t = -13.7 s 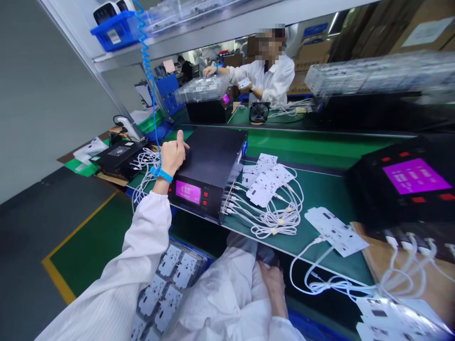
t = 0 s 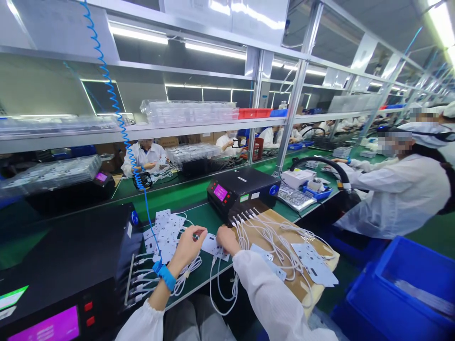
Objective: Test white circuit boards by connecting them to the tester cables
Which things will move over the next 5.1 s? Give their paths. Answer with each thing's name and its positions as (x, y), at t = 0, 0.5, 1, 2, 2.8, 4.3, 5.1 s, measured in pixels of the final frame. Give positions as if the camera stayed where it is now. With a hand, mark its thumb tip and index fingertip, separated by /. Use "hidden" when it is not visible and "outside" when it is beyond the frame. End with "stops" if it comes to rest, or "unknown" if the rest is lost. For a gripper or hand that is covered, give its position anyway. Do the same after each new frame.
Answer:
white circuit board: (214, 245) (209, 224) (200, 212) (218, 215) hidden (249, 224) (255, 236)
white tester cable: (218, 289) (216, 273) (220, 266) (222, 241) stops
left hand: (207, 230)/(208, 232) (215, 225)/(213, 224) (203, 210)/(199, 212) (217, 214)/(223, 213) (253, 225)/(255, 218) (253, 226)/(252, 221) (260, 241)/(259, 235)
right hand: (215, 235)/(219, 234) (217, 214)/(215, 223) (208, 225)/(207, 230) (231, 244)/(232, 242) (259, 242)/(262, 248) (263, 238)/(263, 240) (264, 249)/(270, 253)

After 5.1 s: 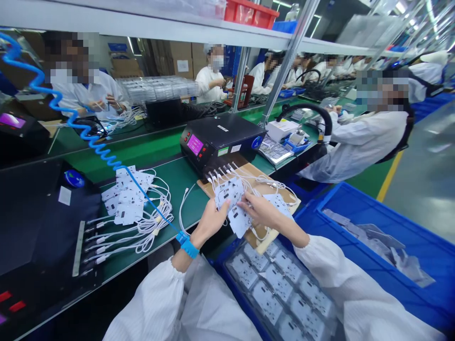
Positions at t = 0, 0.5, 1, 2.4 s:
white circuit board: (229, 192) (231, 202) (228, 199) (234, 190)
white circuit board: (240, 219) (240, 219) (239, 209) (241, 195)
left hand: (233, 198)/(233, 192) (243, 210)/(239, 201) (236, 201)/(233, 197) (242, 189)/(237, 186)
right hand: (237, 204)/(242, 206) (238, 199)/(243, 205) (245, 222)/(250, 227) (269, 202)/(272, 204)

